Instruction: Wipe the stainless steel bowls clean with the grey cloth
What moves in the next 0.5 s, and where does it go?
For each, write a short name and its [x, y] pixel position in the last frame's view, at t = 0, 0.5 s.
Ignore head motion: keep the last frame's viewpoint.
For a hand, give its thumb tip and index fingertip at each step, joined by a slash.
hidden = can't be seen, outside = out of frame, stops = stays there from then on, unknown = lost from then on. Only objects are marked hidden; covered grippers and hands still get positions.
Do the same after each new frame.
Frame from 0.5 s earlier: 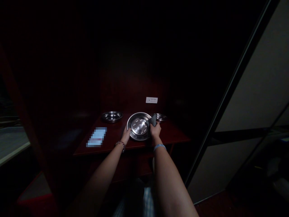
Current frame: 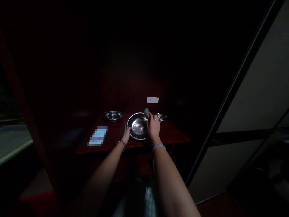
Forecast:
right hand: [151, 120]/[150, 113] [147, 123]/[142, 119]

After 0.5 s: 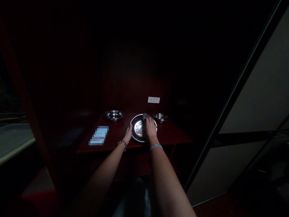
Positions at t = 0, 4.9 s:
grey cloth: [145, 118] [138, 136]
right hand: [148, 123]/[144, 119] [139, 135]/[132, 134]

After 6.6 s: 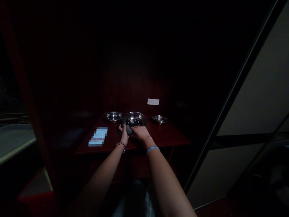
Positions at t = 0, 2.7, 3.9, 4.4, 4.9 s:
large stainless steel bowl: [134, 124] [138, 134] [141, 137] [140, 137] [139, 135]
grey cloth: [130, 130] [143, 125] [133, 128] [137, 126] [140, 125]
left hand: [124, 124]/[122, 122] [128, 124]/[130, 128] [133, 125]/[133, 129] [131, 125]/[132, 128] [130, 124]/[131, 128]
right hand: [133, 133]/[130, 130] [143, 123]/[144, 121] [132, 126]/[133, 125] [137, 124]/[137, 122] [140, 123]/[140, 121]

